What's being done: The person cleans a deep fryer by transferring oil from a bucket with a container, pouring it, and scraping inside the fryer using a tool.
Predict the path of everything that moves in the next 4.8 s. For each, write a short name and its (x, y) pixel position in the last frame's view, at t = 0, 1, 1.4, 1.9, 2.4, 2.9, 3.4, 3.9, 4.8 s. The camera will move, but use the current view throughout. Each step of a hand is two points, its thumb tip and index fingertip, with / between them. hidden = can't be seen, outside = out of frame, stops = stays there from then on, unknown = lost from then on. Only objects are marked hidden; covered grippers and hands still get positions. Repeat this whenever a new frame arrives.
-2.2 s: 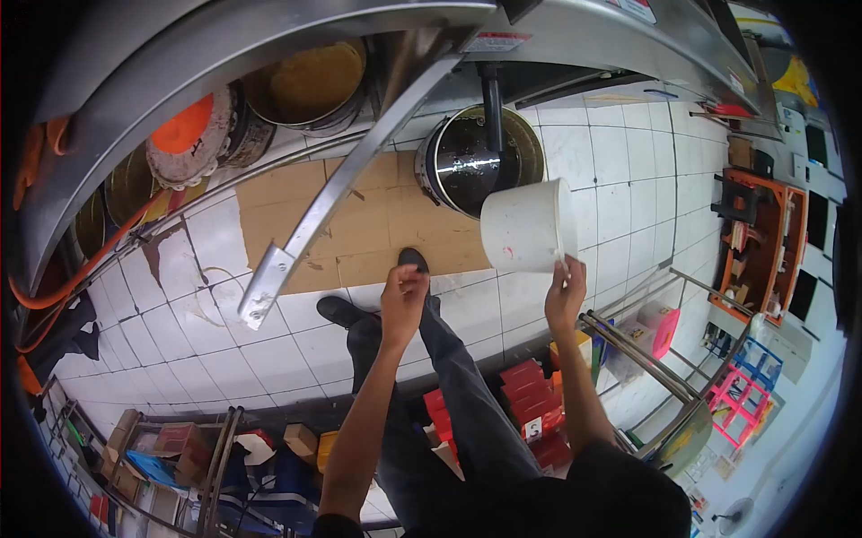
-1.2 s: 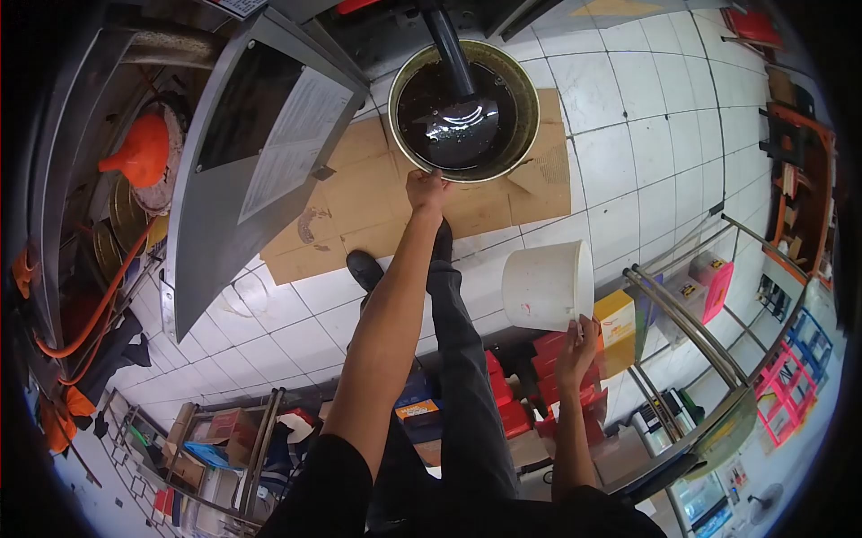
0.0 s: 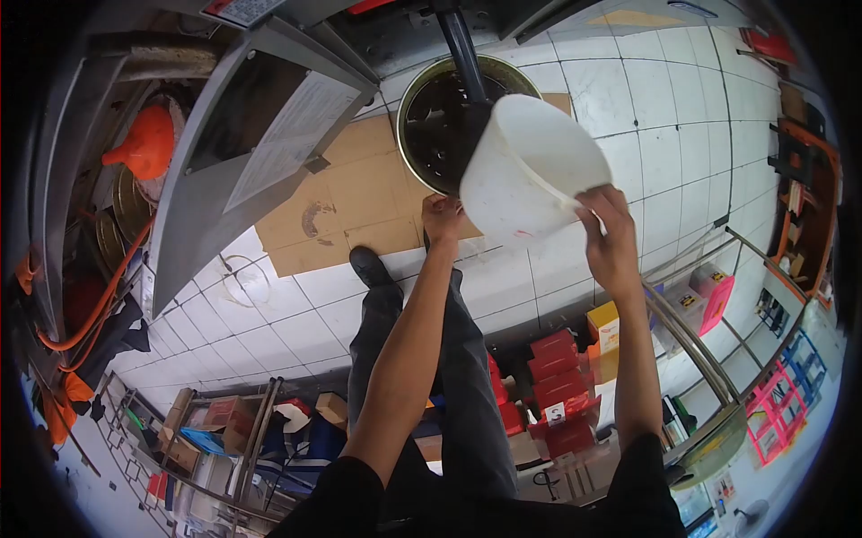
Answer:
white plastic container: (533, 168) (460, 143) (491, 144) (479, 133) (470, 131) (474, 130) (485, 134) (494, 149) (454, 178)
left hand: (454, 193)/(446, 197) (491, 120)/(477, 82) (496, 133)/(507, 110) (511, 140)/(500, 129) (508, 143)/(492, 136) (504, 141)/(493, 138) (480, 131)/(461, 122) (448, 142)/(438, 138) (398, 214)/(389, 217)
right hand: (586, 210)/(581, 197) (496, 181)/(498, 185) (489, 182)/(493, 191) (494, 159)/(495, 162) (483, 152)/(492, 153) (478, 151)/(490, 151) (464, 156)/(473, 153) (447, 171)/(447, 168) (422, 246)/(417, 236)

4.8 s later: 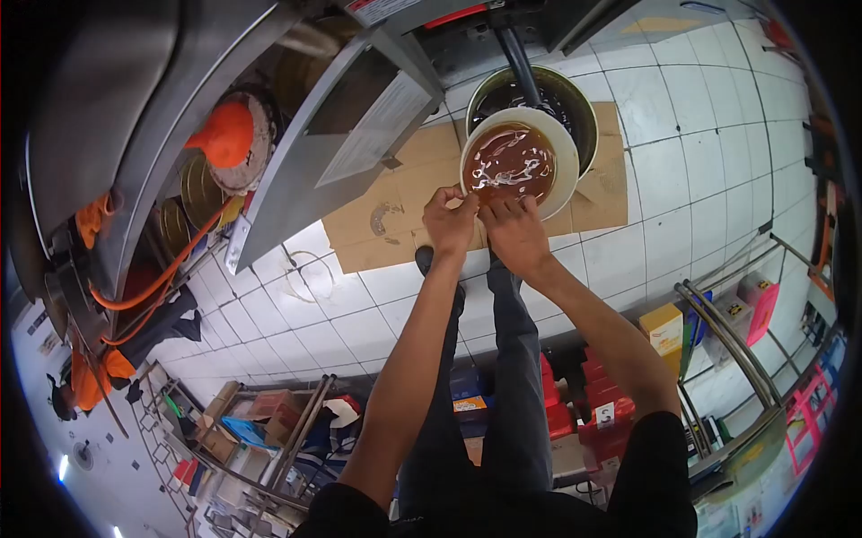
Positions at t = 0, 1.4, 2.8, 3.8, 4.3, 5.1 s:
white plastic container: (519, 164) (508, 179) (384, 244) (231, 245) (235, 185) (271, 156)
left hand: (471, 195)/(463, 198) (476, 203)/(465, 204) (383, 291)/(381, 292) (221, 262)/(226, 262) (216, 180)/(224, 177) (243, 138)/(254, 140)
right hand: (493, 221)/(488, 212) (545, 214)/(549, 213) (436, 254)/(440, 254) (247, 278)/(253, 281) (236, 202)/(245, 202) (270, 159)/(284, 157)

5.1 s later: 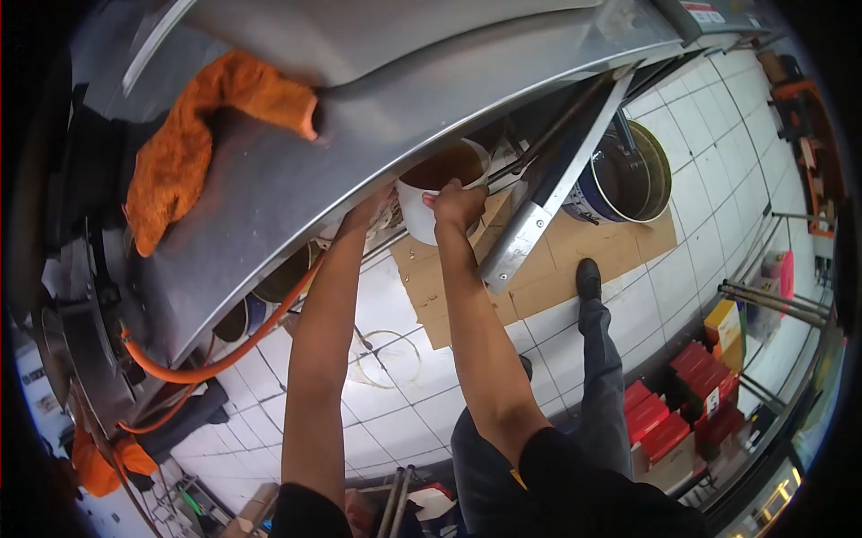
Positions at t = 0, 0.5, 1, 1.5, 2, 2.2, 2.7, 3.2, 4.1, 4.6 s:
white plastic container: (442, 184) (444, 181) (450, 177) (444, 179) (453, 171) (458, 170) (459, 142) (450, 125) (451, 160) (430, 300)
left hand: (399, 162)/(400, 171) (391, 150)/(388, 157) (384, 138)/(384, 142) (385, 134)/(386, 136) (409, 134)/(405, 133) (417, 137)/(415, 136) (399, 104)/(402, 114) (399, 101)/(404, 103) (429, 208)/(429, 212) (428, 347)/(426, 348)
right hand: (455, 183)/(464, 185) (456, 170)/(471, 177) (439, 145)/(461, 141) (440, 147)/(450, 132) (434, 136)/(445, 127) (434, 138)/(449, 126) (443, 156)/(460, 134) (460, 320)/(459, 300) (559, 360)/(556, 351) (577, 370)/(576, 362)

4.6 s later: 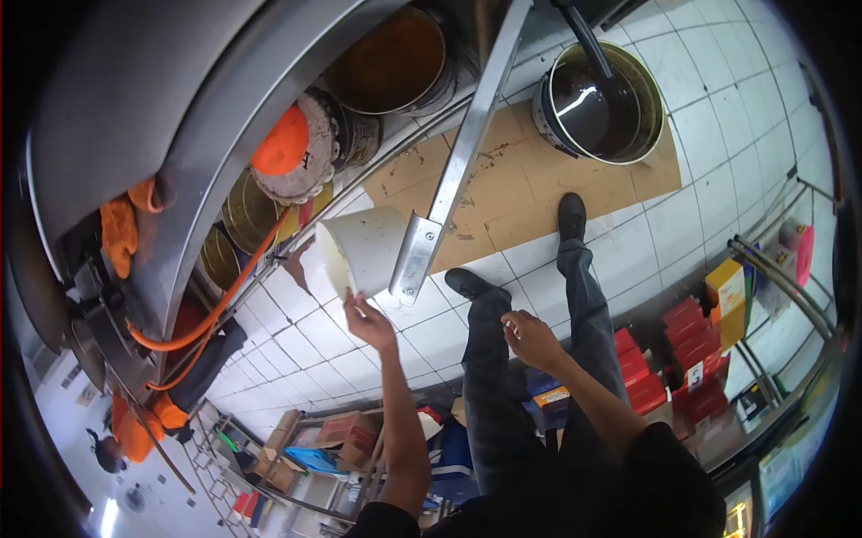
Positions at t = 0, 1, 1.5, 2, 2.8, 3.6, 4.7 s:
white plastic container: (361, 253) (551, 196) (655, 124) (617, 113) (604, 113) (600, 112) (588, 112)
left hand: (358, 298)/(359, 298) (564, 251)/(567, 247) (665, 207)/(664, 186) (608, 146)/(593, 143) (610, 156)/(598, 151) (592, 184)/(584, 181) (618, 158)/(609, 156)
right hand: (507, 330)/(508, 322) (581, 215)/(601, 189) (701, 158)/(697, 125) (646, 134)/(648, 96) (628, 120)/(633, 100) (603, 119)/(605, 90) (607, 118)/(611, 102)

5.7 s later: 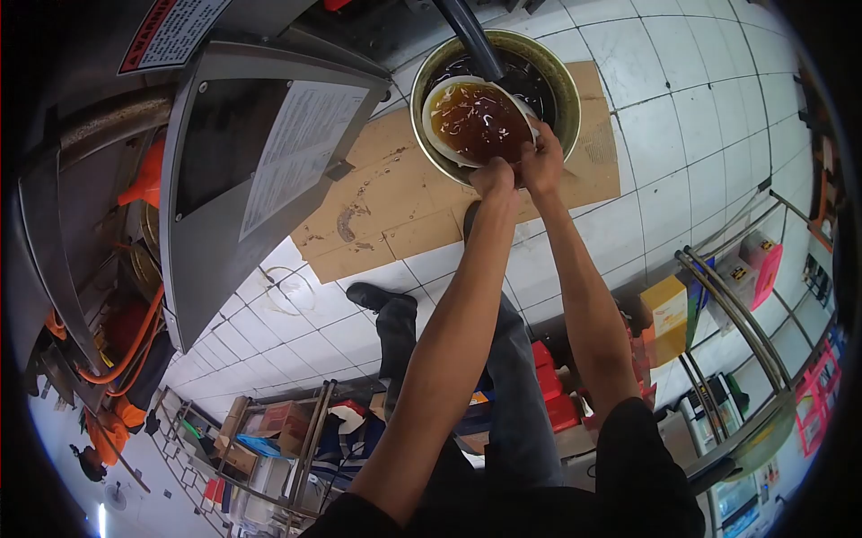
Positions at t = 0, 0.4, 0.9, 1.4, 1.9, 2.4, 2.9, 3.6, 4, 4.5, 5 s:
white plastic container: (478, 122) (480, 130) (488, 138) (481, 170) (476, 175) (473, 180) (467, 189) stops
left hand: (497, 159)/(498, 153) (510, 177)/(496, 164) (509, 224)/(491, 224) (485, 246)/(469, 249) (473, 240)/(454, 244) (467, 240)/(444, 243) (453, 240)/(430, 237) (449, 243)/(430, 237) stops
right hand: (532, 144)/(532, 118) (541, 156)/(539, 130) (554, 202)/(560, 167) (530, 228)/(548, 202) (499, 268)/(494, 242) (495, 253)/(485, 242) (491, 252)/(484, 239) (553, 200)/(559, 199) (544, 203)/(548, 208) stops

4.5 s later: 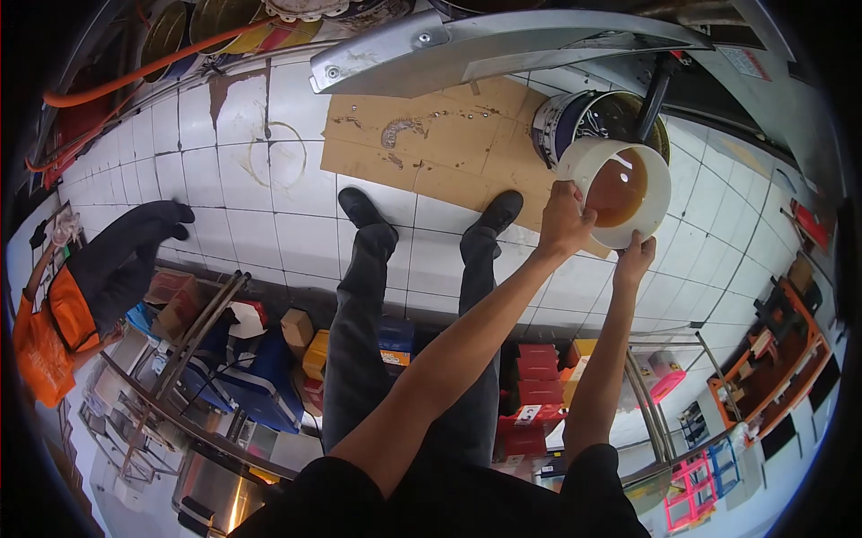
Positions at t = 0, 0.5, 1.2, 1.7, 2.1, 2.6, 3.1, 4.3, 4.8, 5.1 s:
white plastic container: (614, 192) (614, 191) (536, 195) (341, 160) (269, 90) (287, 14) hidden outside outside outside
left hand: (590, 209)/(577, 196) (589, 209)/(577, 195) (496, 222)/(484, 220) (303, 190)/(301, 186) (226, 109)/(232, 102) (245, 24)/(259, 18) outside outside outside outside
right hand: (638, 230)/(635, 233) (638, 231)/(635, 230) (571, 236)/(573, 238) (380, 197)/(385, 200) (293, 137)/(303, 144) (310, 51)/(320, 56) (374, 26)/(384, 35) outside outside outside

